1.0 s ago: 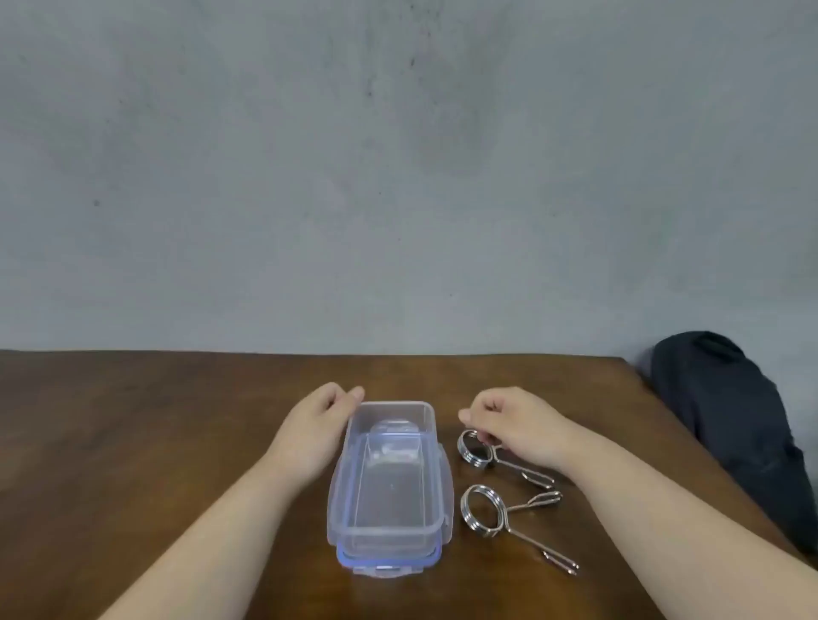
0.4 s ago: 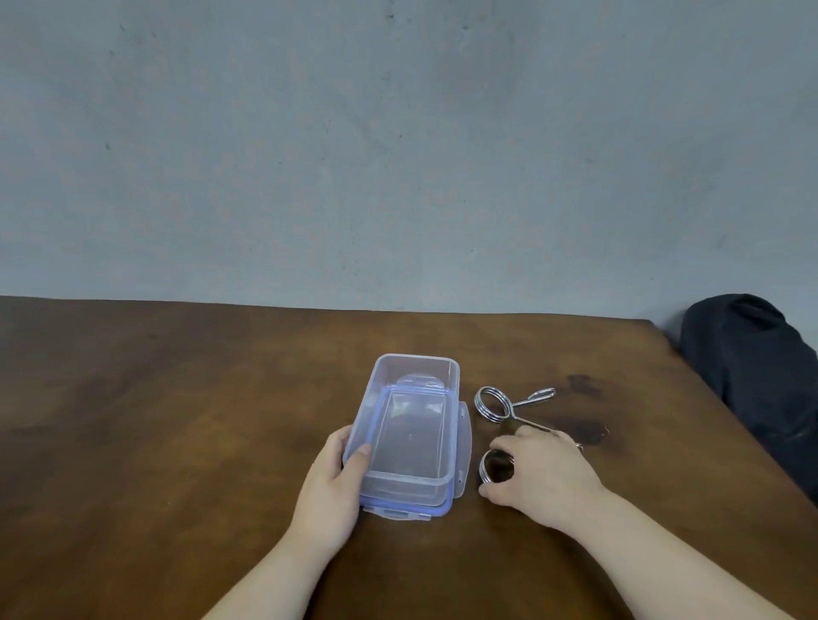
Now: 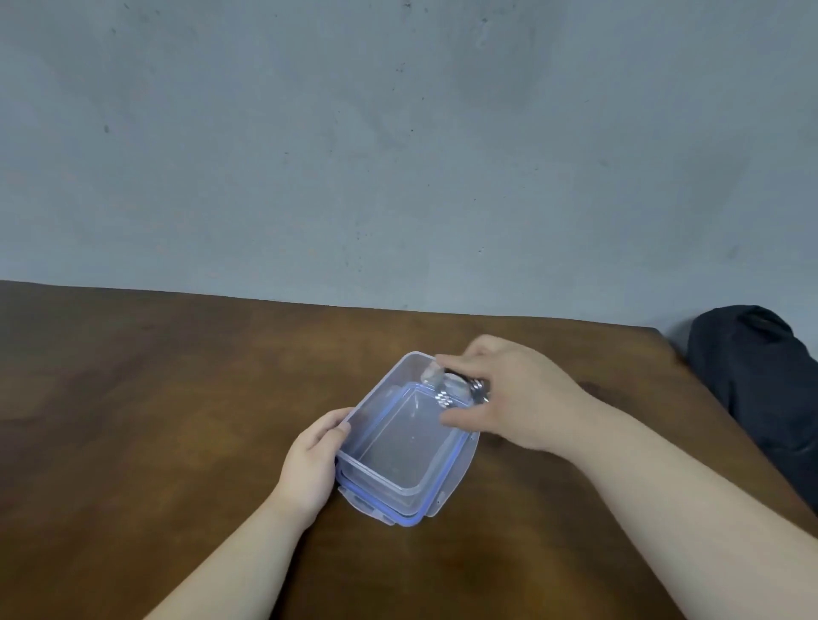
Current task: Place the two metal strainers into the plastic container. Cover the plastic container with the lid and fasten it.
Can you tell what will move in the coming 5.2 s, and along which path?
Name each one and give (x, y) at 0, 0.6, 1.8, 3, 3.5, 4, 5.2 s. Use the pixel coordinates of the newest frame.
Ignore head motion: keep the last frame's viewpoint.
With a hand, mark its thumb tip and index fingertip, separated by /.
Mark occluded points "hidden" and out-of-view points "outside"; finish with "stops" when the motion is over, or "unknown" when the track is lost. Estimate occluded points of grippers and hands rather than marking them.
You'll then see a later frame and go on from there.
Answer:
clear plastic container: (405, 432) (408, 425) (436, 429) (452, 414) (480, 385) (472, 426) (473, 435)
clear lid with blue rim: (408, 453) (404, 448) (433, 448) (440, 444) (473, 465) (459, 436) (474, 407)
metal coil strainer with handles: (463, 390) (374, 446) (456, 400) stops
metal coil strainer with handles: (517, 416) (517, 416) (420, 371) (468, 416) stops
left hand: (342, 425)/(370, 415) (342, 405)/(365, 397) (360, 357)/(385, 381) (353, 411)/(375, 398) (419, 475)/(420, 475) (399, 350)/(396, 378) (407, 374)/(409, 363)
right hand: (439, 415)/(427, 361) (372, 475)/(364, 453) (394, 406)/(403, 371) (457, 440)/(478, 451) (483, 411)/(512, 422) (522, 388)/(508, 411) (538, 376)/(525, 380)

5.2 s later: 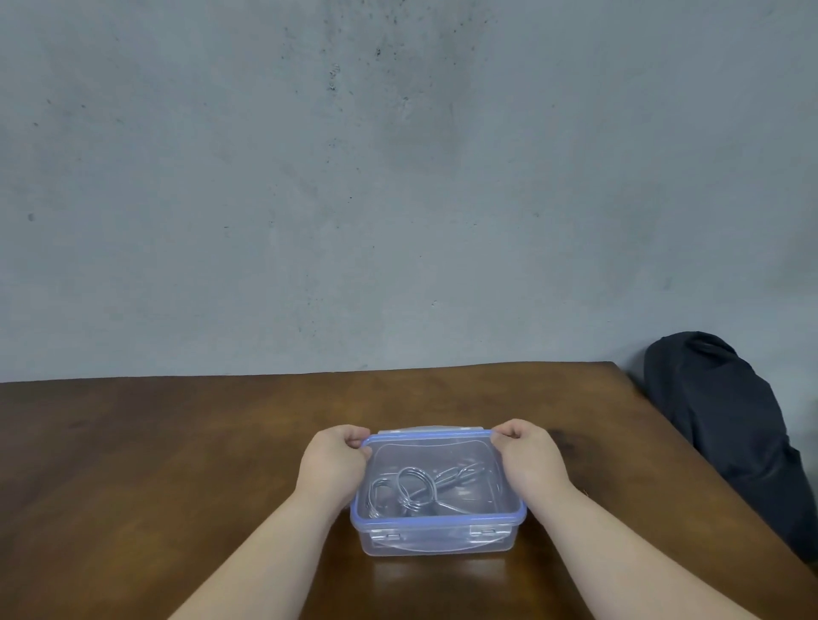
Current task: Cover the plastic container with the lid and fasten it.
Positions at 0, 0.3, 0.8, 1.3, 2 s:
left hand: (363, 449)/(365, 435) (370, 458)/(377, 428) (391, 461)/(391, 423) (407, 543)/(421, 433) (421, 561)/(412, 438)
right hand: (499, 433)/(487, 440) (494, 437)/(475, 424) (491, 446)/(464, 429) (461, 543)/(436, 427) (461, 559)/(444, 440)

